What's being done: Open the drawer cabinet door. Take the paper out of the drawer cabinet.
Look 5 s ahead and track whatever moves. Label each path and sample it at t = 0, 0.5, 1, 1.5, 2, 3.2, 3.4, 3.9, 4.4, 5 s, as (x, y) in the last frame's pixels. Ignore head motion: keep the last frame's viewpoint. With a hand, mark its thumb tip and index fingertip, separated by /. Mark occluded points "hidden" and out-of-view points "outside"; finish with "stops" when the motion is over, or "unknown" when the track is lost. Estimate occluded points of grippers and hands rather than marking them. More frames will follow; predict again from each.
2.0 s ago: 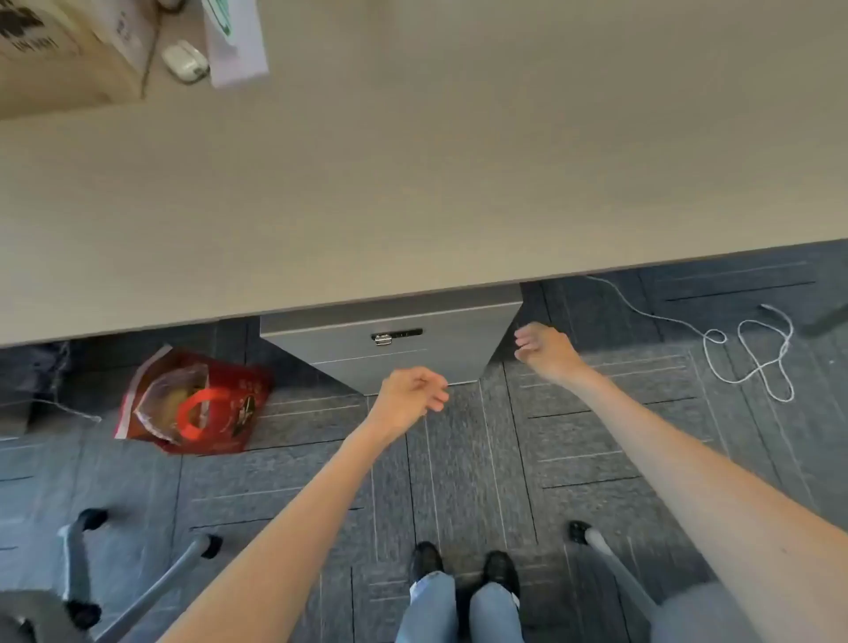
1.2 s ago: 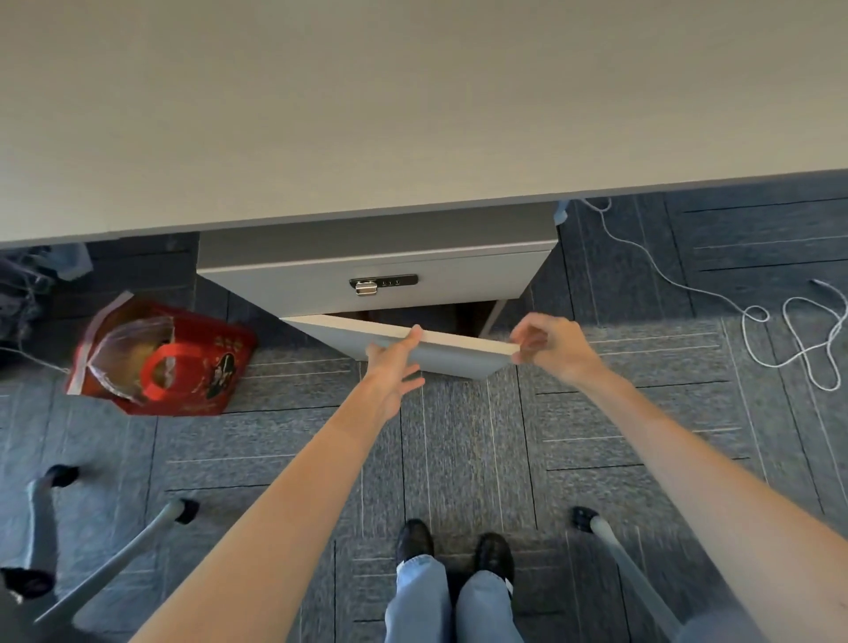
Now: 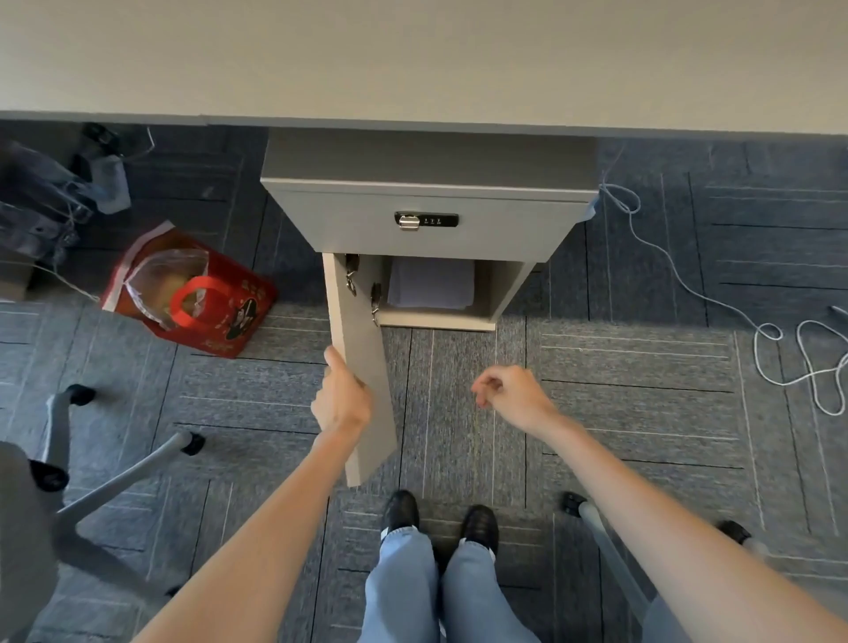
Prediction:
grey cabinet door: (360, 365) (335, 356) (330, 336) stops
stack of white paper: (431, 284) (431, 284) (431, 284) (431, 284) (433, 271) (437, 287) (437, 299) (443, 336) (464, 404) (648, 262)
left hand: (348, 385)/(340, 365) (303, 401)/(288, 338) (395, 370)/(411, 356) (416, 304)/(422, 298) (411, 296)/(393, 283) (415, 314)/(406, 308) (409, 322)/(405, 315) (403, 360)/(403, 342) (387, 442)/(386, 405) (404, 379)/(427, 270)
right hand: (485, 390)/(472, 396) (441, 412)/(427, 412) (467, 397)/(452, 397) (464, 313)/(460, 307) (457, 301)/(470, 288) (460, 313)/(467, 304) (462, 329)/(468, 317) (475, 383)/(487, 366) (523, 498)/(546, 466) (719, 562)/(763, 451)

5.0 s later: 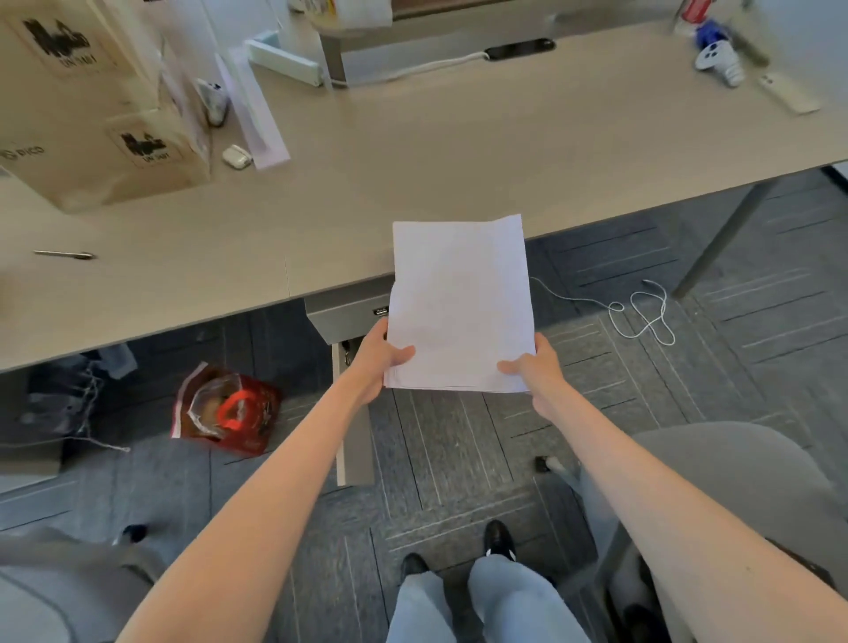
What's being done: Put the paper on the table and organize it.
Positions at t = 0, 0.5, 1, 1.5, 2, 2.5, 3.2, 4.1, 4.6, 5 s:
stack of white paper: (460, 305) (488, 160) (519, 118) (525, 120) (524, 119) (547, 18) (561, 38) (580, 12) (577, 15) (560, 53)
left hand: (414, 351)/(409, 324) (446, 211)/(436, 188) (491, 155)/(476, 146) (495, 137)/(487, 150) (507, 122)/(502, 132) (524, 55)/(518, 59) (543, 50)/(530, 38) outside outside (535, 55)/(529, 46)
right hand: (502, 367)/(510, 341) (530, 220)/(539, 198) (553, 157)/(559, 144) (564, 131)/(577, 142) (566, 128)/(573, 129) (584, 23)/(573, 24) (586, 38)/(578, 22) (596, 16)/(588, 1) (599, 6)/(594, 3) (587, 64)/(579, 53)

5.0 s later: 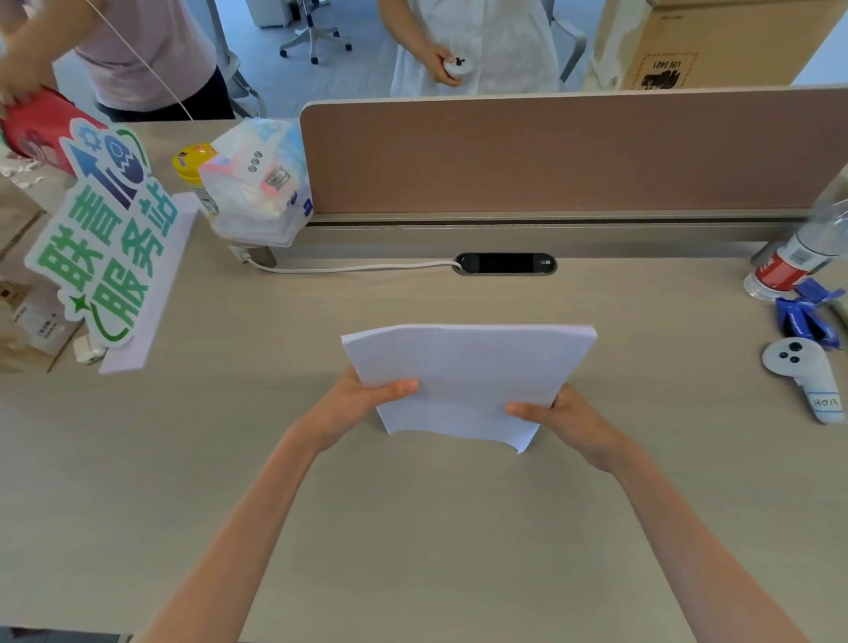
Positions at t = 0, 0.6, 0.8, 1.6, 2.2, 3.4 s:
stack of white paper: (465, 381) (354, 376) (339, 372) (326, 361) (320, 357) (320, 357)
left hand: (412, 387)/(415, 361) (309, 350)/(313, 350) (302, 342)/(303, 343) (295, 329)/(278, 324) (283, 372)/(285, 341) (294, 390)/(300, 366)
right hand: (507, 408)/(500, 386) (398, 381)/(396, 378) (380, 377)/(382, 376) (364, 358)/(387, 354) (355, 389)/(372, 357) (351, 399)/(370, 383)

